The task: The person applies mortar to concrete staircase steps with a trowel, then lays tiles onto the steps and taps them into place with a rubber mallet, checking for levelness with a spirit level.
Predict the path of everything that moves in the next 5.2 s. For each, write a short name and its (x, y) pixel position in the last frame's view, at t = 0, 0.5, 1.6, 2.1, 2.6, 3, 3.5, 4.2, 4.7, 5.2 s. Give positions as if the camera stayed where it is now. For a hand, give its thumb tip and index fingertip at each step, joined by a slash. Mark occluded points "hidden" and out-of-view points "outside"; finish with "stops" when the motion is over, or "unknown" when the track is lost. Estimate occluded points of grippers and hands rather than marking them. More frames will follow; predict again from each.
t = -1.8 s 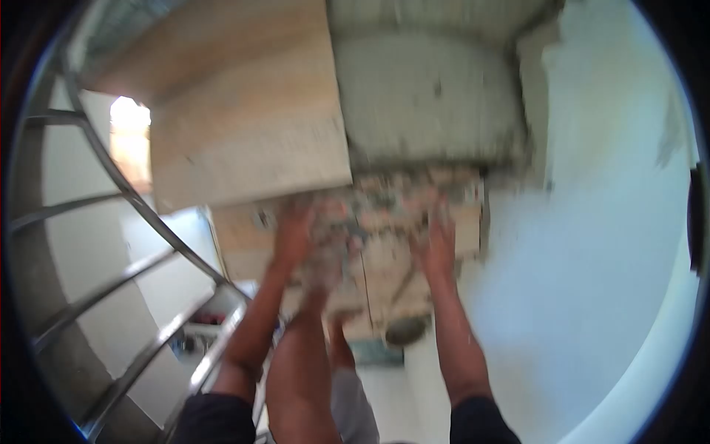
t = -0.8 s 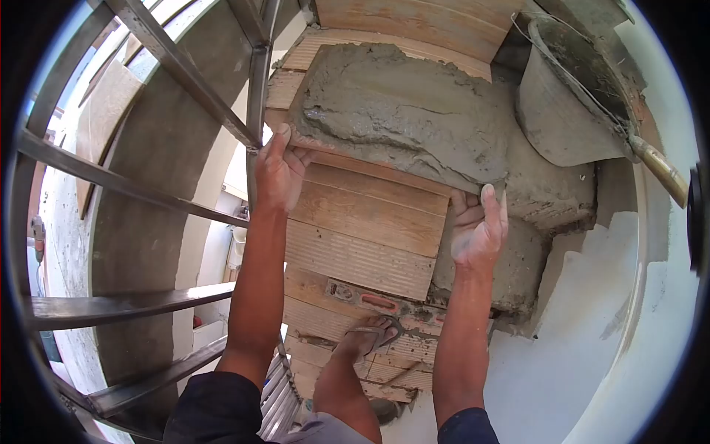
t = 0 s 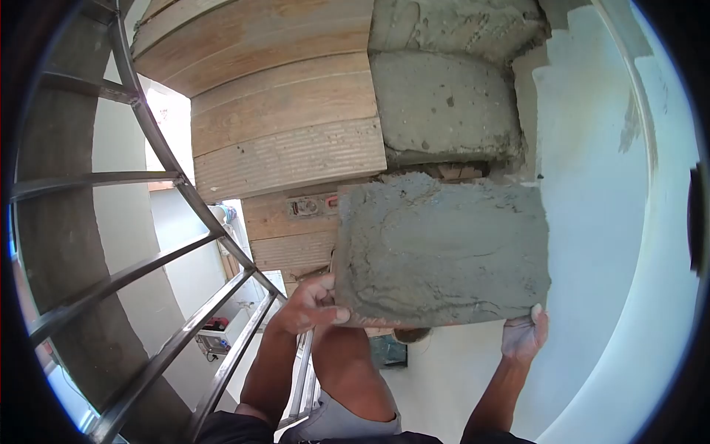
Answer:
wood-look tile with mortar backing: (442, 253) (430, 220) (448, 185) (447, 178) (447, 181) (446, 181) (449, 173) (447, 166) stops
spirit level with red grips: (319, 204) (319, 204) (319, 204) (319, 204) (319, 204) (319, 204) (319, 204) (319, 204) (384, 187) (384, 186)
left hand: (345, 315)/(356, 282) (362, 255)/(371, 241) (372, 203)/(379, 202) (377, 180)/(385, 181) (381, 185)/(391, 185) (385, 186)/(392, 186) (383, 172)/(398, 173) (337, 219)/(333, 192) (335, 210)/(336, 191) (336, 206)/(334, 191)
right hand: (540, 309)/(536, 279) (505, 240)/(501, 237) (510, 176)/(506, 180) (507, 162)/(504, 171) (490, 168)/(484, 171) (492, 171)/(486, 173) (491, 160)/(485, 164) (449, 198)/(446, 203) (432, 182)/(428, 181) (416, 188)/(414, 182)

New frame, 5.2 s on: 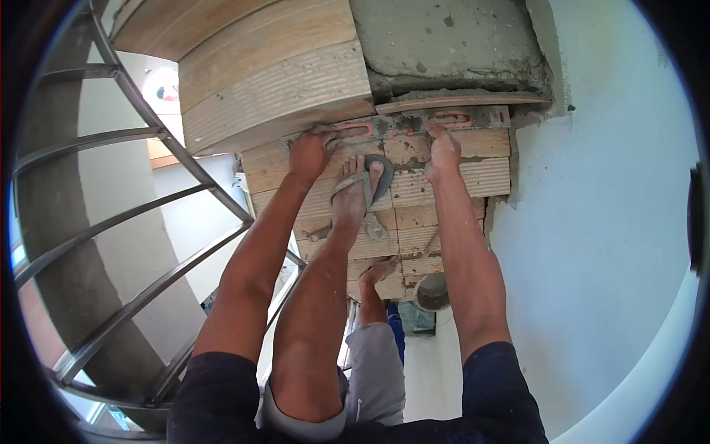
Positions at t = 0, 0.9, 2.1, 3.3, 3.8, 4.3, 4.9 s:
spirit level with red grips: (394, 127) (411, 122) stops
rubber mallet: (430, 238) (444, 225) (428, 151) (434, 147) (452, 165) (437, 149) (444, 150)
left hand: (337, 149)/(335, 133) (370, 106)/(382, 90) (367, 103)/(378, 90) (366, 106)/(377, 86) (363, 105)/(378, 87) (374, 105)/(379, 85) (373, 104)/(375, 88)
right hand: (428, 126)/(427, 121) (430, 233)/(443, 235) (391, 154)/(391, 150) (394, 153)/(396, 152) (421, 152)/(422, 153) (398, 148)/(403, 145) (402, 144)/(401, 145)

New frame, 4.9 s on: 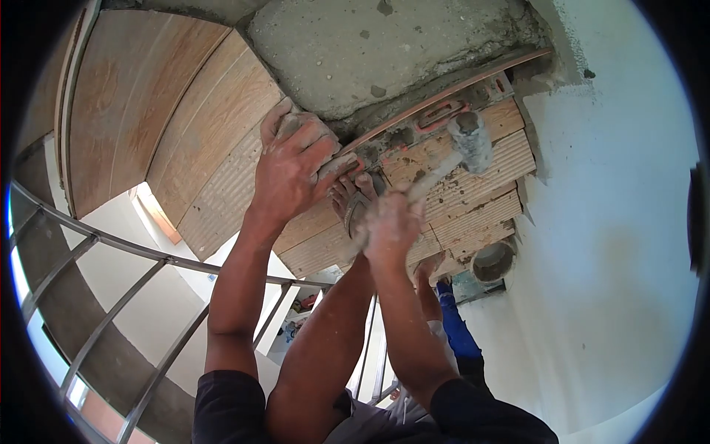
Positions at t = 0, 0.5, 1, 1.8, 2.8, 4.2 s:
rubber mallet: (445, 168) (473, 171) (482, 169) (494, 173) (477, 147) (456, 181)
left hand: (340, 167)/(332, 149) (341, 164)/(331, 147) (341, 170)/(334, 154) (380, 138)/(371, 125) (376, 136)/(367, 119) (327, 172)/(324, 154)
right hand: (393, 189)/(394, 186) (416, 175)/(424, 171) (427, 190)/(433, 181) (436, 179)/(440, 174) (423, 169)/(422, 166) (438, 146)/(429, 125)

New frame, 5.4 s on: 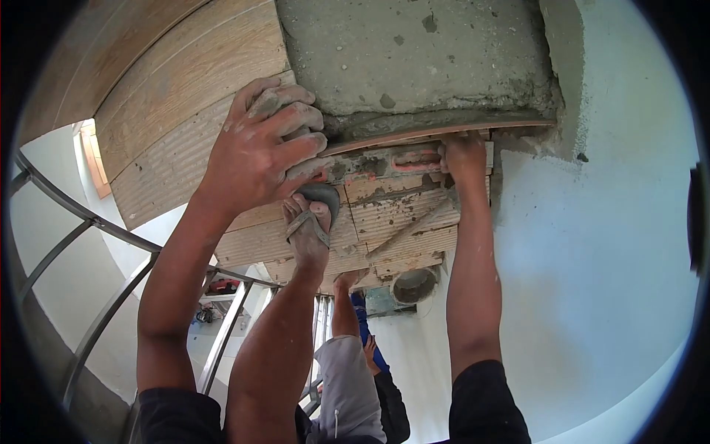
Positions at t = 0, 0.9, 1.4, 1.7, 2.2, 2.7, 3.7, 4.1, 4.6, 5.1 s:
spirit level with red grips: (373, 165) (373, 167) (373, 167) (373, 167) (374, 166) (375, 153) (387, 152) stops
rubber mallet: (427, 219) (427, 219) (427, 219) (427, 219) (427, 219) (427, 219) (437, 201) (519, 175) (512, 193) (513, 180)
left hand: (312, 168)/(314, 144) (310, 168)/(317, 141) (309, 172)/(312, 147) (318, 170)/(319, 145) (316, 165)/(316, 144) (316, 166)/(318, 145) (335, 164)/(327, 144) (313, 165)/(325, 147) (318, 166)/(328, 149) (323, 163)/(329, 144)
right hand: (445, 133)/(451, 125) (404, 207)/(390, 184) (506, 173)/(516, 156) (428, 226)/(440, 229) (362, 185)/(389, 173) (385, 162)/(398, 155) (419, 203)/(417, 208) (494, 167)/(479, 170) (482, 172)/(477, 176) (478, 164)/(477, 165)

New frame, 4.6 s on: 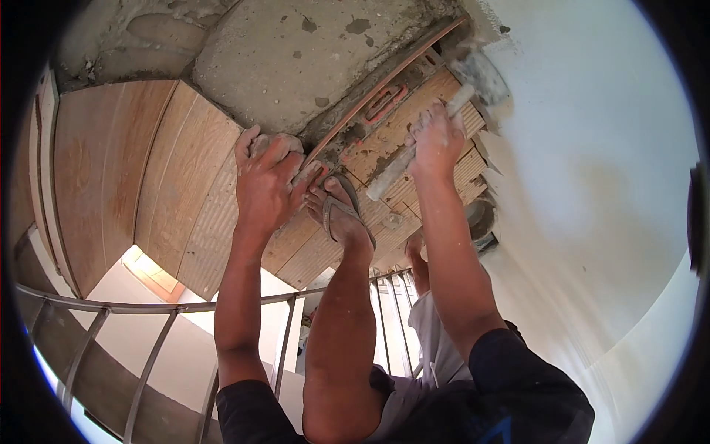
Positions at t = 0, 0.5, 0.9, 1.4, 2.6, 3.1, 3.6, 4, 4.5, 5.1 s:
rubber mallet: (457, 102) (446, 90) (462, 109) (460, 104) (433, 90) (431, 94) (432, 93) (442, 109) (427, 91) (425, 96)
right hand: (430, 100)/(429, 105) (420, 96)/(422, 97) (432, 100)/(432, 100) (428, 98)/(430, 99) (409, 103)/(415, 103) (408, 101)/(412, 102) (405, 102)/(410, 98) (411, 110)/(416, 109) (404, 105)/(418, 100) (405, 111)/(413, 105)

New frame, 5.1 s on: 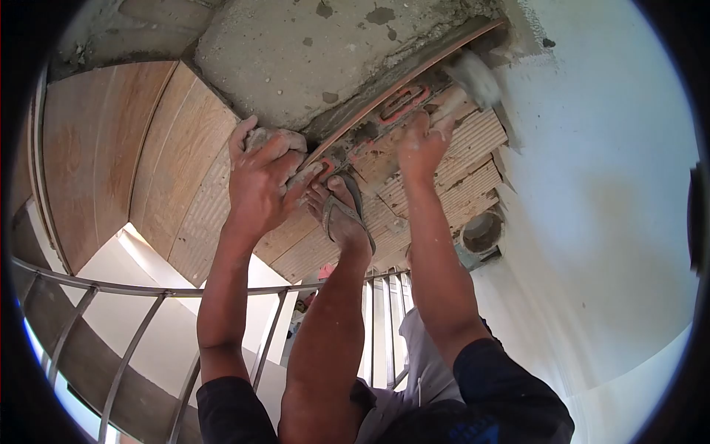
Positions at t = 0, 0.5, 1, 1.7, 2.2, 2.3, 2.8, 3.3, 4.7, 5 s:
rubber mallet: (448, 107) (460, 110) (473, 123) (459, 112) (497, 167) (483, 183) (467, 141) (446, 109) (470, 158) (481, 164)
right hand: (424, 116)/(434, 110) (414, 116)/(430, 111) (439, 122)/(443, 120) (427, 113)/(434, 110) (495, 167)/(483, 158) (478, 192)/(453, 183) (459, 145)/(430, 143) (444, 127)/(411, 134) (462, 165)/(428, 164) (484, 173)/(445, 166)

